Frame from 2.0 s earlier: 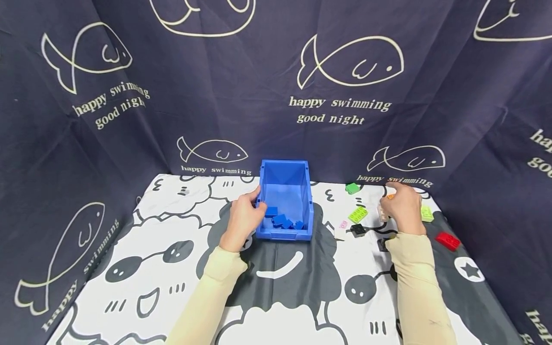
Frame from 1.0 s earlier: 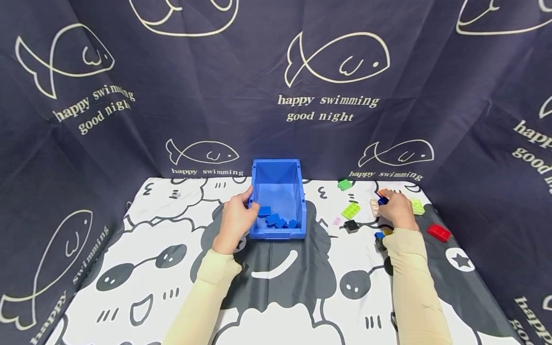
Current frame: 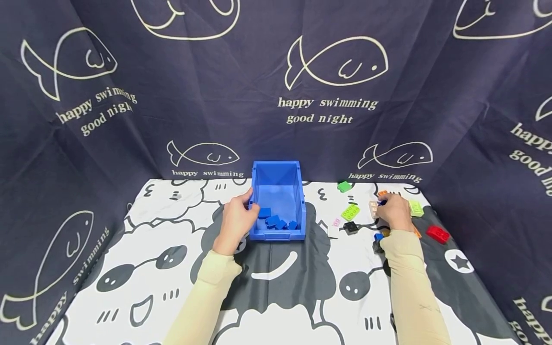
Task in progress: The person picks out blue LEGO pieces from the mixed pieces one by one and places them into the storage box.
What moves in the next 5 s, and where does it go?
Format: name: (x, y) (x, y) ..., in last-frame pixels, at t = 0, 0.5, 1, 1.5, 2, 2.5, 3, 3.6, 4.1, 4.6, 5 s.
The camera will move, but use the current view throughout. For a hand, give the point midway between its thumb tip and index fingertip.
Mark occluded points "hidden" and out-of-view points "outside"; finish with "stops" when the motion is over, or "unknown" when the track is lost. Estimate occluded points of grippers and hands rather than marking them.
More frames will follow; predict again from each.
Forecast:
dark blue square LEGO brick: (382, 202) (385, 197) (379, 189) (370, 183) (346, 181) (309, 179) (285, 191) (277, 200) (272, 200) stops
right hand: (385, 206) (389, 199) (383, 187) (372, 181) (347, 179) (308, 179) (285, 190) (279, 201) (278, 204) (278, 202) (284, 195)

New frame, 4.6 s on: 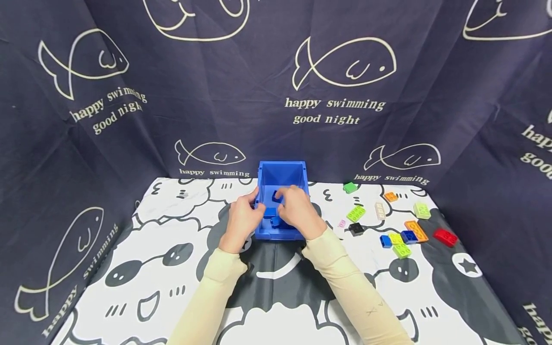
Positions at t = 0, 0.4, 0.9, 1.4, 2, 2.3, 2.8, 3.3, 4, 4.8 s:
right hand: (283, 202) (289, 195) (322, 185) (365, 186) (423, 200) (429, 209) (418, 226) (415, 235) (413, 236) (417, 233)

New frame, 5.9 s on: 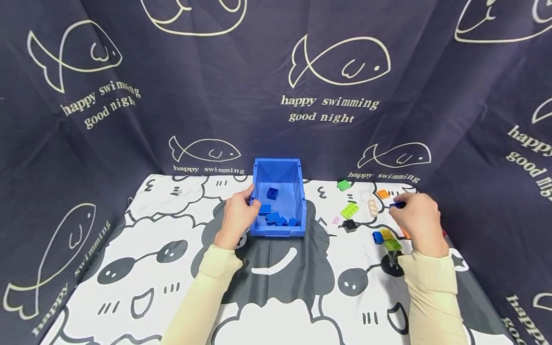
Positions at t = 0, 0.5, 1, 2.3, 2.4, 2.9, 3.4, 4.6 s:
dark blue square LEGO brick: (398, 205) (374, 189) (336, 184) (272, 200) (272, 200) (275, 200) stops
right hand: (401, 204) (376, 188) (338, 183) (276, 200) (276, 201) (277, 206) (278, 198) (368, 212)

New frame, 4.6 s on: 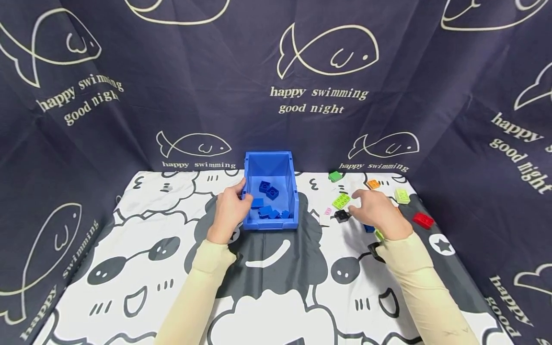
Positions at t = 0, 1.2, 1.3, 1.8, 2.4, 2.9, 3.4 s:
small bright blue LEGO brick: (369, 227) hidden hidden hidden (342, 185) (295, 182) (274, 193)
right hand: (359, 203) (371, 229) (370, 229) (367, 226) (346, 186) (298, 183) (279, 195)

